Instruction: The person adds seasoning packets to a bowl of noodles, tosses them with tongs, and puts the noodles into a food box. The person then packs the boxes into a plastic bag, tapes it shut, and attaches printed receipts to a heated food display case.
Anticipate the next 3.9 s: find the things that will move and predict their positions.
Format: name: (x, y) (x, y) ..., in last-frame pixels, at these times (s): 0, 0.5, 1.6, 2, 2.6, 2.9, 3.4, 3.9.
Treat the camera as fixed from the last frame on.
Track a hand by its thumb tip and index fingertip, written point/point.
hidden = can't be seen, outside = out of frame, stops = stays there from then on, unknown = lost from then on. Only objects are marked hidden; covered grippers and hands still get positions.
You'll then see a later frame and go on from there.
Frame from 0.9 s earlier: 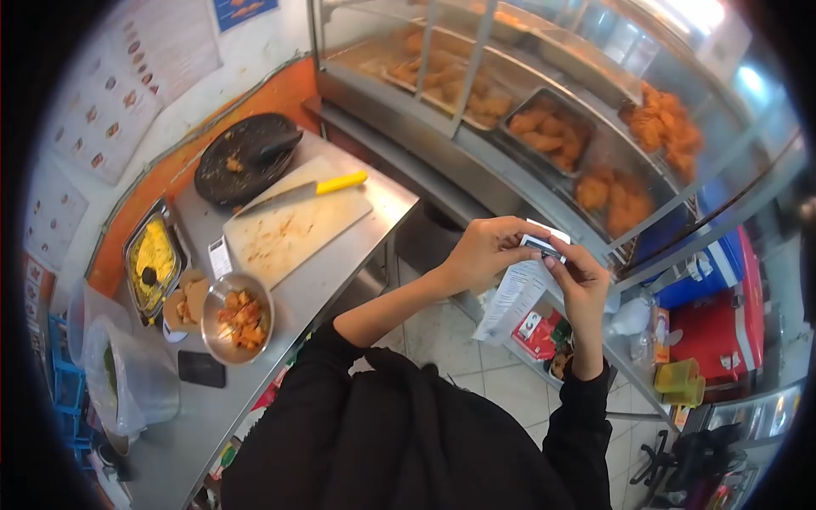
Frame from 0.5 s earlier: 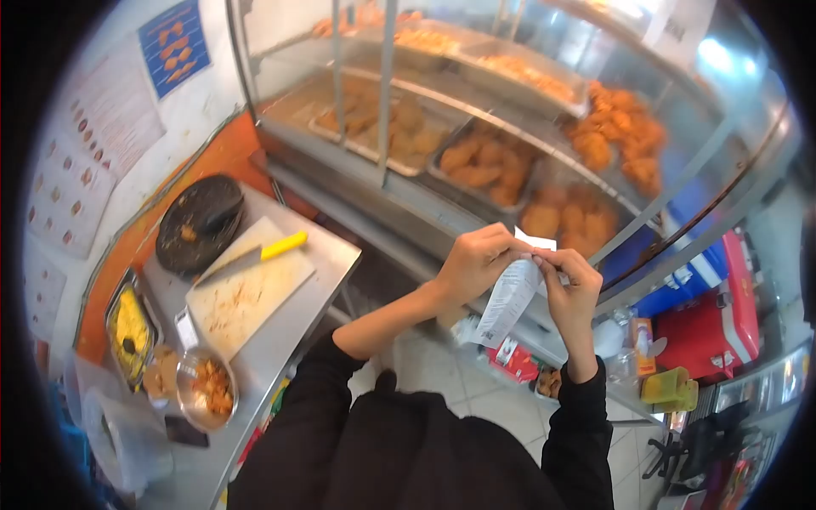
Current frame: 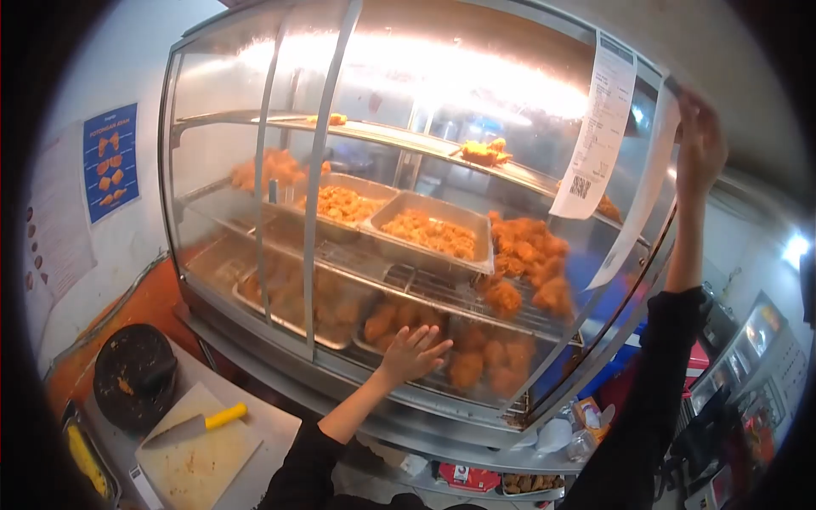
long white printed receipt: (646, 194) (660, 162) (491, 97) (523, 109) (505, 109) stops
right hand: (684, 99)/(685, 89) (686, 79)/(683, 71) (530, 11)/(531, 12) (535, 11)/(534, 6) (524, 4)/(535, 23) (526, 0)/(535, 18) (527, 3)/outside (522, 3)/outside

